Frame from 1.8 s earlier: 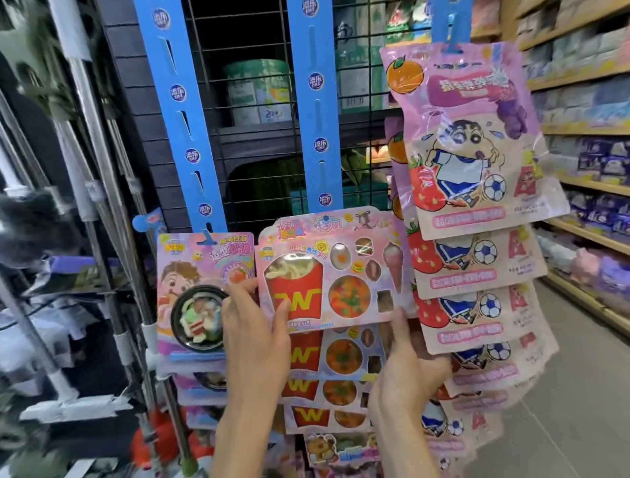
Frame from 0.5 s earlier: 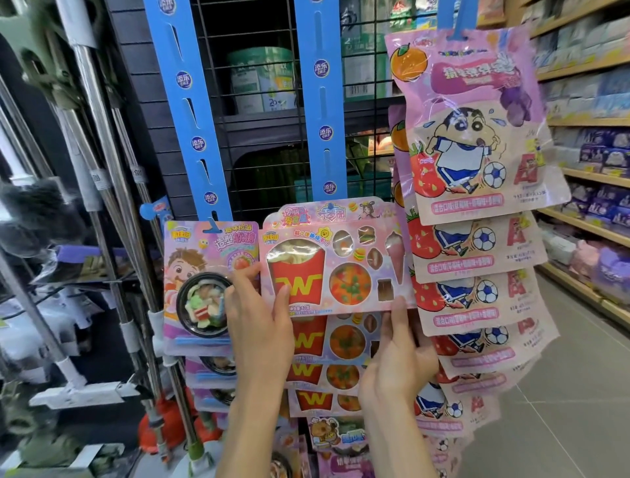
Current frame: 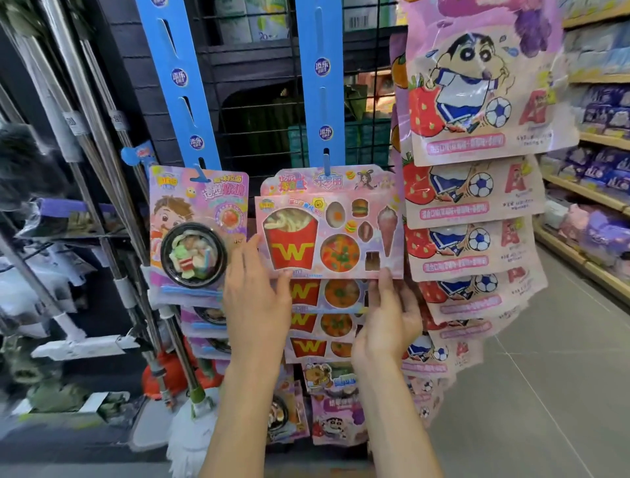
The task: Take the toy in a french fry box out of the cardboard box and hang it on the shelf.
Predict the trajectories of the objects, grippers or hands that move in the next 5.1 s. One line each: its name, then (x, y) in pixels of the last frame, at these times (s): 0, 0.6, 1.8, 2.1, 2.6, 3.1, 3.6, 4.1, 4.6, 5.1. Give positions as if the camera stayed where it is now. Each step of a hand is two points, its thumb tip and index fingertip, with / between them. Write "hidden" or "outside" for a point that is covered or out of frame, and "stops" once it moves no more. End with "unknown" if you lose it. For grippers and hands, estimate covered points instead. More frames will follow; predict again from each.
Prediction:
pink french fry toy box: (330, 226) (277, 285) stops
pink french fry toy box: hidden outside outside outside outside outside (188, 424) (227, 271) (258, 221) (276, 199)
left hand: (288, 266)/(261, 235) (280, 377)/(284, 377) outside outside outside (241, 473)/(252, 437) (188, 372)/(175, 327) (210, 228)/(191, 175) (239, 189)/(229, 153) (248, 166)/(249, 127)
right hand: (381, 272)/(388, 271) (360, 391)/(359, 392) outside outside outside outside (352, 384)/(350, 384) (370, 264)/(383, 256) (361, 227)/(400, 207) (370, 203)/(408, 188)

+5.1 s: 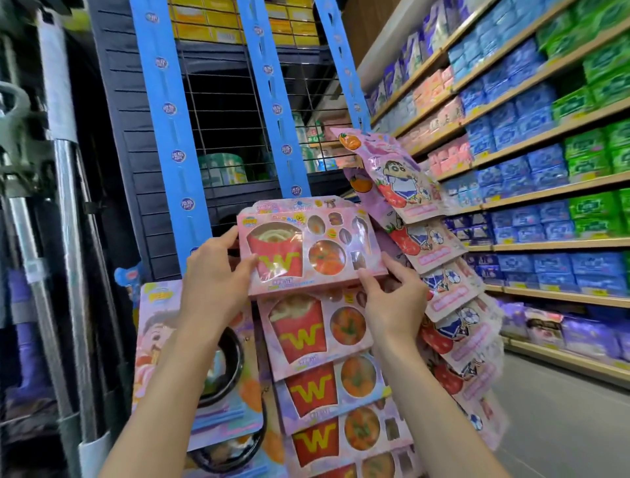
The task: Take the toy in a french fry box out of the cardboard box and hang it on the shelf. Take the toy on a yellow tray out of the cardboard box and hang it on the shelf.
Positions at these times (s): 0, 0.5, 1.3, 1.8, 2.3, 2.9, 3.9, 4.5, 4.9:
pink french fry toy box: (310, 248) (318, 261) (313, 245) (319, 265) (317, 266) hidden hidden hidden hidden
left hand: (259, 252)/(258, 223) (264, 261)/(261, 238) (259, 248)/(256, 224) (266, 269)/(257, 250) (280, 288)/(255, 257) outside outside outside outside
right hand: (363, 265)/(384, 250) (375, 274)/(393, 258) (371, 256)/(390, 243) (373, 273)/(391, 258) (380, 305)/(394, 279) outside outside outside outside

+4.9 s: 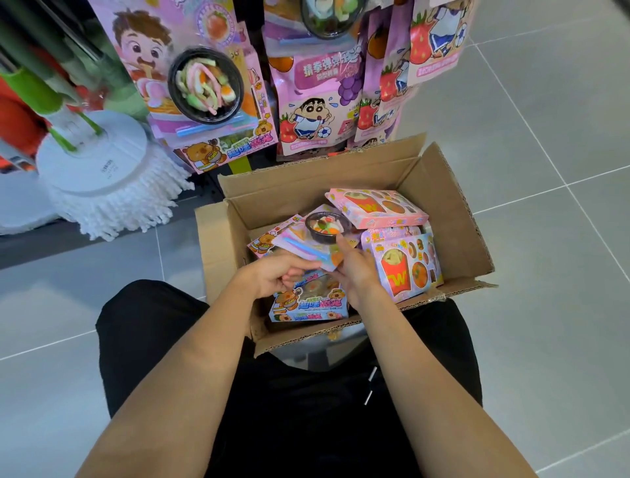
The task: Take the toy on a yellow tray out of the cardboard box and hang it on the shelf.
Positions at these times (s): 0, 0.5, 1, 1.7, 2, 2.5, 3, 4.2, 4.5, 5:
pink toy card with black bowl: (317, 235) (345, 199) (385, 184) (398, 194) (397, 208) (346, 206) (315, 200) hidden hidden hidden
yellow paw tray toy pack: hidden hidden (355, 273) (355, 270) (352, 268) (303, 263) (258, 192) hidden hidden hidden
left hand: (321, 266)/(319, 268) (317, 239)/(327, 241) (342, 247)/(347, 246) (342, 259)/(345, 257) (339, 249)/(334, 251) (259, 233)/(263, 232) (249, 232)/(241, 221) unknown
right hand: (333, 237)/(334, 250) (364, 217)/(360, 215) (405, 209)/(394, 205) (414, 234)/(394, 217) (414, 239)/(407, 232) (367, 250)/(355, 240) (348, 243)/(336, 248) unknown

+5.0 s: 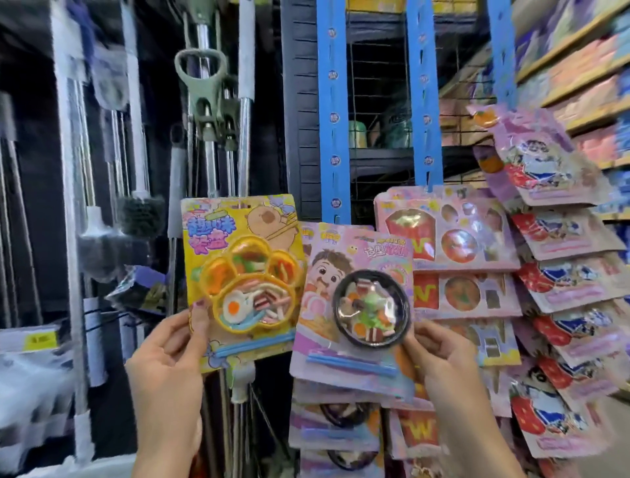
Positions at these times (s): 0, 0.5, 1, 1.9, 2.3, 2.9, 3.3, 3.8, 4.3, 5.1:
pink toy card with black bowl: (356, 310) (338, 243) (336, 214) (340, 238) (351, 268) (351, 268) (351, 268) (351, 268) (351, 268) hidden
yellow paw tray toy pack: (244, 282) (223, 253) (232, 234) (206, 179) (332, 196) (345, 185) (340, 171) (344, 188) (344, 191) hidden
left hand: (204, 309)/(206, 308) (180, 269)/(185, 277) (187, 257)/(192, 258) (143, 211)/(154, 215) (289, 207)/(293, 213) (305, 193)/(308, 203) (302, 181)/(305, 190) (306, 201)/(310, 207) (303, 292)/(313, 308) outside
right hand: (400, 329)/(389, 331) (378, 254)/(367, 251) (371, 226)/(365, 234) (380, 253)/(386, 254) (389, 203)/(385, 200) (383, 213)/(396, 191) (383, 191)/(393, 170) (385, 209)/(395, 191) (394, 290)/(399, 295) outside

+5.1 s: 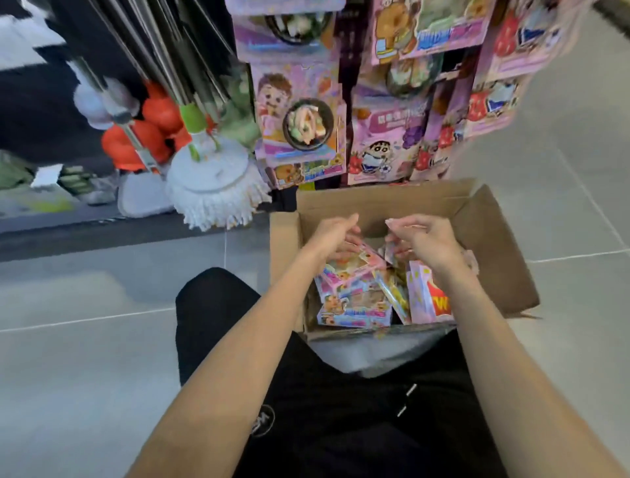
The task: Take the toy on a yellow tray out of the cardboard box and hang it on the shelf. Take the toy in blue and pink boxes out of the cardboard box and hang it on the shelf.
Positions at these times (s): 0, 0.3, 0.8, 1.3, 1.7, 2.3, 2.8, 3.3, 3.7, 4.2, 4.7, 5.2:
pink capybara toy box: (352, 264) (352, 264) (348, 259) (345, 249) (342, 253) (338, 253) (338, 261) (353, 246) (391, 247) outside hidden hidden
blue capybara toy box: (345, 285) (345, 285) (356, 281) (341, 266) (332, 264) (326, 265) (316, 283) (301, 251) (321, 219) hidden hidden hidden
left hand: (357, 220)/(361, 237) (351, 262)/(343, 271) (338, 270)/(327, 287) (347, 263)/(337, 265) (349, 271)/(339, 271) (348, 277)/(336, 269) (288, 234)/(303, 249) (300, 264)/(301, 255) (314, 235)/(311, 227) (317, 58)/(311, 15) unknown
right hand: (392, 231)/(390, 231) (389, 261)/(385, 264) (389, 276)/(385, 274) (379, 262)/(374, 276) (369, 261)/(371, 277) (353, 268)/(365, 279) (352, 285)/(360, 281) (377, 266)/(376, 262) (420, 274)/(420, 267) outside unknown

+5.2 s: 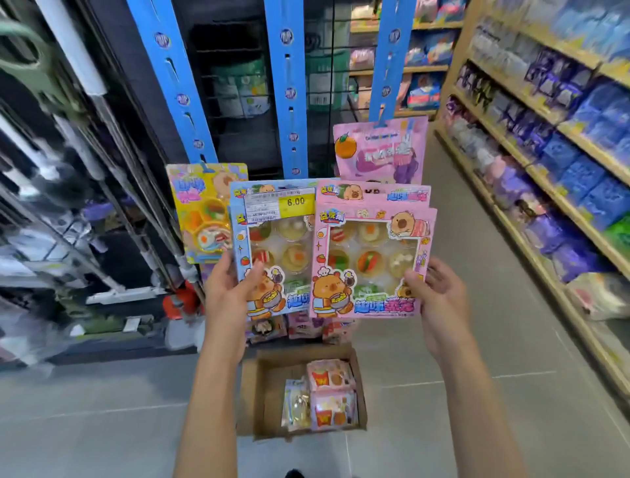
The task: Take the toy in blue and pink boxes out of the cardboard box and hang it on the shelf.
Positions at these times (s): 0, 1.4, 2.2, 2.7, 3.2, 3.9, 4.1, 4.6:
pink capybara toy box: (372, 251) (392, 118) (392, 122) (392, 124) (413, 135) stops
blue capybara toy box: (276, 248) (299, 144) (283, 150) (283, 123) (397, 88) (404, 60) (402, 70) (397, 80)
left hand: (261, 263)/(254, 247) (277, 156)/(268, 135) (260, 159)/(241, 149) (254, 138)/(241, 129) (363, 91)/(357, 79) (364, 70)/(352, 42) (364, 80)/(350, 55) (358, 105)/(339, 82)
right hand: (404, 272)/(407, 259) (424, 128)/(422, 118) (423, 135)/(420, 126) (412, 150)/(434, 137) (437, 111)/(437, 98) (435, 93)/(437, 79) (433, 99)/(434, 87) (429, 113)/(444, 111)

